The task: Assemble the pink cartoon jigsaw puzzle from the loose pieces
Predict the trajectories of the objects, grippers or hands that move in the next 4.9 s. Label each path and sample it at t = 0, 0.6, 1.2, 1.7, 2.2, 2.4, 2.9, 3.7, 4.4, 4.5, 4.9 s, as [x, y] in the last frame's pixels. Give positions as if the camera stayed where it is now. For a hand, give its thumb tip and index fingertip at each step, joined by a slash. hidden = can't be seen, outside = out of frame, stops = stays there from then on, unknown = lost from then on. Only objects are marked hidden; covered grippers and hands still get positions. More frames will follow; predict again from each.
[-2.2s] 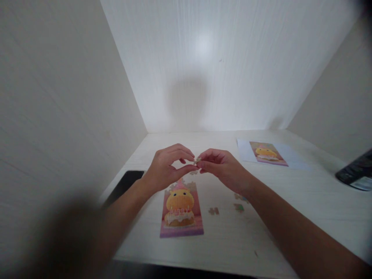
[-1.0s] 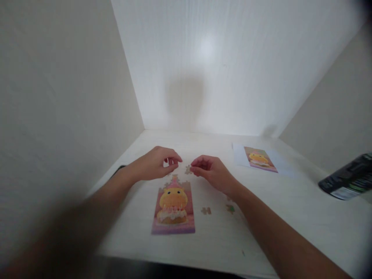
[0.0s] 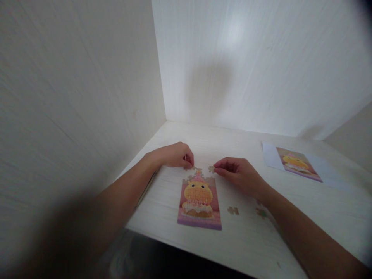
tan and pink jigsaw piece: [212, 168] [211, 167] [206, 165] [199, 171] stops
left hand: [190, 167]/[192, 168] [198, 163]/[199, 164] [208, 167]/[209, 165] [194, 168]/[193, 168] [192, 170]/[191, 167] [191, 175]/[190, 169] [190, 170]/[193, 169] [193, 172]/[192, 173] [191, 169]/[195, 169] [191, 169]/[195, 170] [189, 168]/[192, 167]
right hand: [215, 169]/[214, 170] [214, 168]/[212, 167] [208, 167]/[210, 168] [208, 170]/[204, 168] [210, 170]/[206, 169] [209, 171]/[205, 170] [207, 174]/[202, 174] [202, 177]/[199, 178] stops

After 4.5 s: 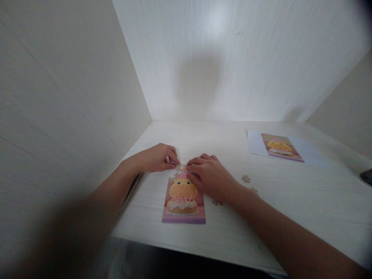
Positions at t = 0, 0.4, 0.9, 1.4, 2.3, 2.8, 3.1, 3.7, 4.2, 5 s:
left hand: [175, 168]/[180, 168] [173, 167]/[177, 166] [177, 171]/[180, 170] [178, 171]/[177, 175] [179, 173]/[179, 174] [177, 169]/[180, 166] [177, 171]/[180, 169] [178, 177]/[178, 169] [177, 174]/[177, 169] [182, 167]/[181, 163]

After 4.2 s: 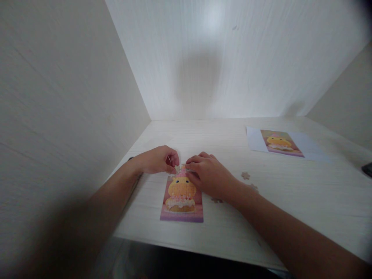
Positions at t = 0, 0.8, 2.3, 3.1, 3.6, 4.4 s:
left hand: [176, 173]/[176, 167] [180, 165]/[180, 162] [177, 168]/[179, 165] [177, 168]/[177, 168] [173, 169]/[177, 163] [173, 167]/[178, 162]

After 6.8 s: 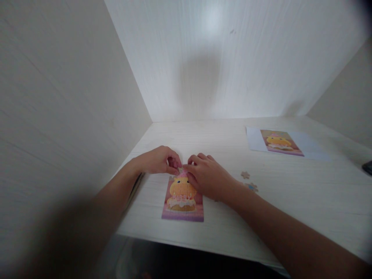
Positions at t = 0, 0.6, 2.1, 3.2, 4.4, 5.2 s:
blue and tan jigsaw piece: [252, 187] [252, 187] [252, 187] [252, 187] [252, 187] [221, 169]
left hand: [180, 175]/[180, 170] [180, 174]/[179, 170] [180, 172]/[179, 170] [184, 165]/[175, 164] [186, 158]/[177, 163] [185, 159]/[178, 163]
right hand: [188, 174]/[186, 172] [187, 175]/[186, 173] [188, 177]/[186, 174] [238, 149]/[239, 152] [224, 161]/[222, 161] [225, 167]/[218, 167]

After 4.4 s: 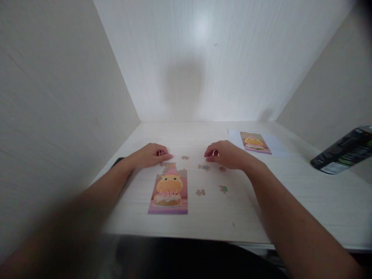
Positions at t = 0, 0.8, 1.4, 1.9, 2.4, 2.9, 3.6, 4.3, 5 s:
tan jigsaw piece: [185, 157] [185, 157] [185, 157] [187, 159] [188, 162] [183, 162] [179, 164] stops
left hand: [173, 157]/[164, 162] [173, 158]/[165, 162] [173, 163]/[173, 161] [171, 163]/[172, 161] [173, 163]/[172, 162] [172, 175]/[176, 164] [172, 176]/[176, 164] [173, 173]/[176, 164] [173, 163]/[176, 161]
right hand: [208, 159]/[206, 160] [209, 165]/[202, 165] [191, 159]/[183, 155] [192, 159]/[184, 159] [191, 161]/[183, 159] [187, 162]/[182, 158] [179, 163]/[177, 161] [181, 159]/[181, 158] [225, 183]/[222, 171]

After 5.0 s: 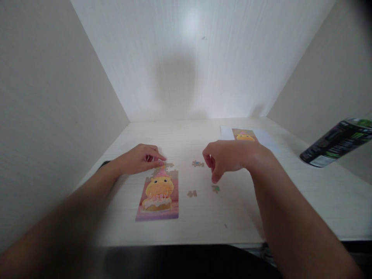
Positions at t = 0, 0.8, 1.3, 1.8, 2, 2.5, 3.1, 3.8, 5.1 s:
blue and tan jigsaw piece: [198, 164] [198, 164] [198, 164] [198, 164] [198, 164] [195, 163] [183, 169] [170, 168] [169, 168]
green and tan jigsaw piece: [216, 188] [215, 177] [214, 178] [213, 179] [212, 178] [210, 176] stops
left hand: [163, 164]/[167, 162] [164, 162]/[166, 158] [165, 160]/[166, 157] [165, 157]/[166, 156] [164, 157]/[165, 156] [163, 156]/[165, 155] [163, 157]/[165, 155] [162, 167]/[166, 163] [165, 176]/[168, 170]
right hand: [217, 183]/[214, 171] [216, 174]/[210, 166] [216, 180]/[212, 173] [215, 180]/[207, 173] [214, 179]/[208, 174] [201, 164]/[195, 160] [190, 169]/[183, 166] [174, 165]/[171, 164] [178, 169]/[176, 168]

